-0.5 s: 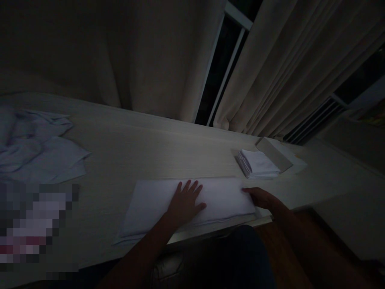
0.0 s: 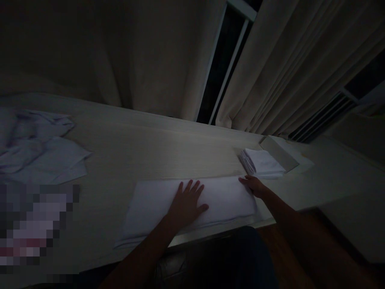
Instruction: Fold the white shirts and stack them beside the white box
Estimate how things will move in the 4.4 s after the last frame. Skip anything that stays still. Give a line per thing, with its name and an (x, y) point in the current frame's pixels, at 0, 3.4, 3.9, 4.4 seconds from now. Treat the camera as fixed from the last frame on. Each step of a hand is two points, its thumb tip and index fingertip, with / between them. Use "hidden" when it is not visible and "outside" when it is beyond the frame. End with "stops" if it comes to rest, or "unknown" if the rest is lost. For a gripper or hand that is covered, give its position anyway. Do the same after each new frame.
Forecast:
white shirt: (192, 205) (175, 206) (174, 210) (175, 211)
right hand: (239, 179)/(242, 178) (212, 216)/(214, 200) (208, 182)/(205, 180) (197, 179)/(200, 181)

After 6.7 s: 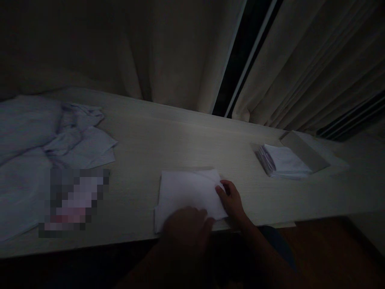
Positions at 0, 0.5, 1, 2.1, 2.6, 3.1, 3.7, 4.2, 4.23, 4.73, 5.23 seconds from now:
white shirt: (190, 197) (193, 199) (193, 198) (192, 198) (192, 197) (195, 197) (197, 200) (197, 200) (197, 200) (197, 200) (203, 198)
left hand: (206, 224)/(203, 219) (167, 201)/(159, 208) (165, 199)/(160, 202) (161, 198)/(157, 186) (190, 202)/(188, 182) (189, 204)/(184, 182) (191, 214)/(184, 184) (200, 217)/(192, 187) (201, 215)/(193, 186) unknown
right hand: (219, 187)/(221, 183) (230, 185)/(228, 187) (230, 185)/(228, 189) (224, 187)/(224, 188) (223, 187)/(224, 188) (218, 191)/(222, 178) (194, 197)/(203, 176) (201, 201)/(205, 181) (201, 201)/(205, 181) (201, 201)/(205, 181) (221, 173)/(220, 173)

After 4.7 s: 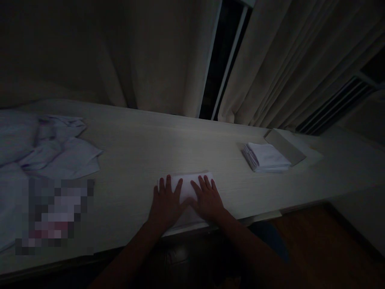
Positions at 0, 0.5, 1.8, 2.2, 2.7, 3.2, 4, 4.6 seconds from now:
right hand: (189, 200)/(192, 182) (208, 173)/(208, 173) (207, 174)/(211, 176) (214, 192)/(221, 199) (217, 206)/(222, 200) (193, 196)/(201, 178) (192, 191)/(199, 175) (192, 193)/(197, 177)

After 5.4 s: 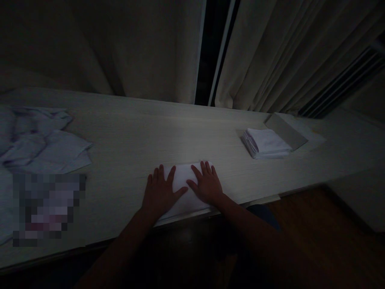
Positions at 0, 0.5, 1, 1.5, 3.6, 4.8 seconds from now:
white shirt: (183, 190) (183, 190) (183, 190) (183, 190) (197, 185) (198, 182)
left hand: (185, 188)/(174, 168) (185, 188)/(172, 167) (187, 187)/(173, 167) (185, 191)/(174, 172) (175, 173)/(172, 183) (182, 207)/(182, 183)

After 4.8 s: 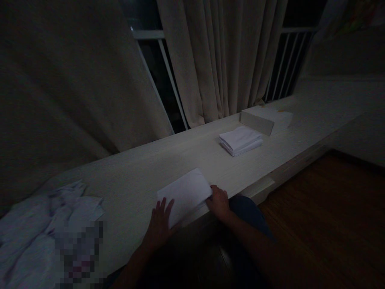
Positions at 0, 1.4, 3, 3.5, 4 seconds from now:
left hand: (177, 222)/(172, 202) (170, 222)/(177, 208) (192, 222)/(188, 207) (170, 199)/(170, 205) (168, 207)/(168, 211)
right hand: (208, 197)/(210, 189) (189, 201)/(184, 196) unknown

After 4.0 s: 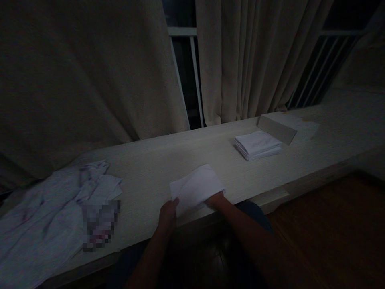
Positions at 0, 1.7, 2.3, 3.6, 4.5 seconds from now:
right hand: (200, 193)/(201, 189) (222, 196)/(223, 194) (222, 200)/(219, 191) (223, 194)/(221, 189) (205, 188)/(207, 176)

